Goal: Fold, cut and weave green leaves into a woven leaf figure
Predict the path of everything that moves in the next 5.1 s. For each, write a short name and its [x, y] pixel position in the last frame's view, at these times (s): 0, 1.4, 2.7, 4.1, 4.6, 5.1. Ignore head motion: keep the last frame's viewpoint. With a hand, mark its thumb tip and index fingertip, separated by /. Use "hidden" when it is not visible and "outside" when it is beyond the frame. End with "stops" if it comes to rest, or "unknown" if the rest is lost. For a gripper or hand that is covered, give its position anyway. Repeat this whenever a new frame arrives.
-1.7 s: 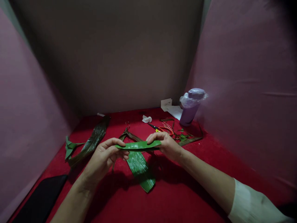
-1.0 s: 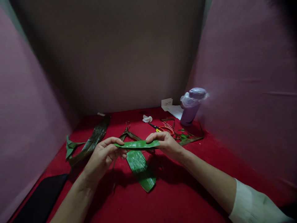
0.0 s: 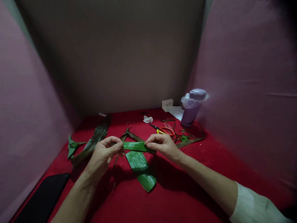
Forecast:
narrow folded green leaf strip: [136, 146] [139, 154] [138, 156] [137, 150] [136, 148] [138, 147]
left hand: [123, 144]/[121, 145] [138, 149]/[138, 147] [137, 148]/[138, 146] [140, 153]/[141, 151] [138, 152]/[140, 148] [138, 157]/[141, 149]
right hand: [147, 145]/[147, 145] [142, 149]/[145, 156] [140, 153]/[143, 160] [141, 155]/[144, 160] [143, 152]/[147, 157] [147, 151]/[148, 156]

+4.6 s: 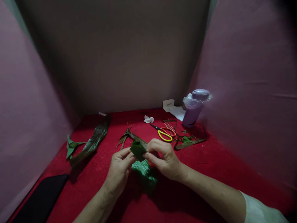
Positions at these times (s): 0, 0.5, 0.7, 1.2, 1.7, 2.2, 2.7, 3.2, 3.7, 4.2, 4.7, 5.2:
narrow folded green leaf strip: [138, 150] [140, 149] [137, 149] [135, 149] [136, 149] [142, 161] [143, 153] [139, 163] [140, 158] [135, 155] stops
scissors with yellow and red handles: [162, 132] [162, 132] [162, 132] [162, 132] [162, 132] [162, 132] [162, 132] [162, 132] [162, 132] [162, 132] [161, 130] [157, 155]
left hand: [140, 154]/[141, 149] [140, 159]/[143, 151] [141, 154]/[141, 149] [139, 153]/[139, 148] [139, 152]/[140, 148] [135, 159]/[144, 156] [130, 153]/[137, 142] [138, 152]/[137, 153] [138, 150]/[136, 148] [134, 147]/[132, 144] [132, 147]/[131, 146] [131, 145]/[131, 144]
right hand: [145, 154]/[149, 159] [150, 153]/[151, 158] [147, 157]/[148, 159] [145, 156]/[146, 156] [144, 158]/[147, 157] [152, 146]/[148, 162] [146, 150]/[149, 156] [144, 162]/[146, 168] [143, 156]/[144, 162] [157, 133]/[157, 136] [162, 131]/[163, 125] [148, 167]/[153, 155]

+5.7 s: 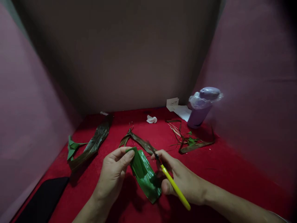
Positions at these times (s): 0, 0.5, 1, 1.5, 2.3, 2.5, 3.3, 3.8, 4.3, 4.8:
narrow folded green leaf strip: [137, 163] [141, 166] [143, 167] [143, 168] [145, 169] [146, 169] [145, 168] [143, 162] [144, 156] [141, 149]
scissors with yellow and red handles: [167, 175] [164, 179] [164, 180] [165, 180] [165, 180] [164, 180] [168, 152] [170, 145] stops
left hand: [135, 152]/[134, 149] [139, 156]/[137, 152] [141, 158]/[139, 154] [141, 158]/[139, 154] [143, 158]/[140, 155] [143, 158]/[140, 155] [143, 157]/[142, 156] [140, 154]/[140, 151] [139, 157]/[138, 147] [137, 157]/[138, 156]
right hand: [155, 194]/[153, 162] [150, 205]/[150, 163] [151, 208]/[150, 162] [152, 207]/[150, 165] [150, 205]/[151, 171] [150, 202]/[152, 171] [163, 155]/[163, 146] [164, 145]/[162, 152] [146, 160]/[149, 162] [154, 138]/[151, 145]

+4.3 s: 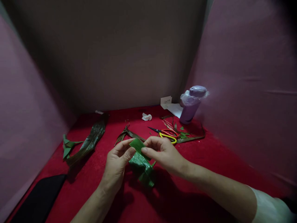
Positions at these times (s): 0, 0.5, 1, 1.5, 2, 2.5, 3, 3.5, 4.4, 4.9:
narrow folded green leaf strip: [140, 147] [137, 142] [136, 142] [133, 144] [133, 144] [133, 144] [134, 141] [137, 138] stops
left hand: [135, 148]/[134, 141] [133, 150]/[135, 149] [134, 149]/[133, 143] [129, 146]/[128, 144] [130, 147]/[129, 143] [130, 151]/[127, 144] [131, 150]/[127, 141] [127, 146]/[127, 138] [126, 151]/[118, 133] [125, 152]/[116, 135]
right hand: [142, 150]/[145, 153] [148, 132]/[147, 139] [146, 137]/[150, 140] [143, 137]/[148, 141] [143, 137]/[150, 140] [142, 138]/[148, 142] [140, 141]/[144, 144] [142, 139]/[146, 140] [147, 137]/[149, 137] [148, 137]/[150, 137]

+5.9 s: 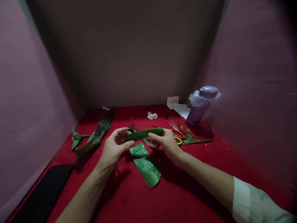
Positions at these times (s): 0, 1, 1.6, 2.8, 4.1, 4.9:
narrow folded green leaf strip: [144, 134] [139, 136] [134, 124] [146, 126] stops
left hand: [135, 142]/[129, 130] [135, 141]/[134, 132] [129, 127]/[125, 118] [128, 134]/[128, 127] [139, 151]/[136, 144] [139, 150]/[139, 143]
right hand: [149, 134]/[152, 138] [147, 139]/[146, 140] [146, 122]/[146, 124] [154, 128]/[156, 124] [155, 125]/[151, 125] [148, 158]/[150, 156]

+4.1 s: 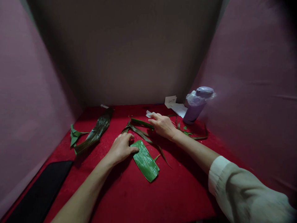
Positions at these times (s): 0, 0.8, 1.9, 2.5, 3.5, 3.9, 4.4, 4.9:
wide rectangular green leaf piece: [145, 161] [149, 159] [152, 140] [155, 155] [153, 148] [153, 150] stops
left hand: [138, 148]/[135, 142] [139, 146]/[138, 140] [150, 145]/[151, 143] [144, 149]/[154, 149] [153, 148]/[153, 152] [155, 151]/[155, 155] [150, 146]/[151, 148] [148, 148]/[151, 150]
right hand: [154, 123]/[149, 123] [147, 154]/[149, 152] [155, 142]/[156, 140] [161, 154]/[157, 152] [156, 142]/[156, 146] [155, 144]/[153, 143] [153, 152]/[148, 148] [153, 150]/[148, 145]

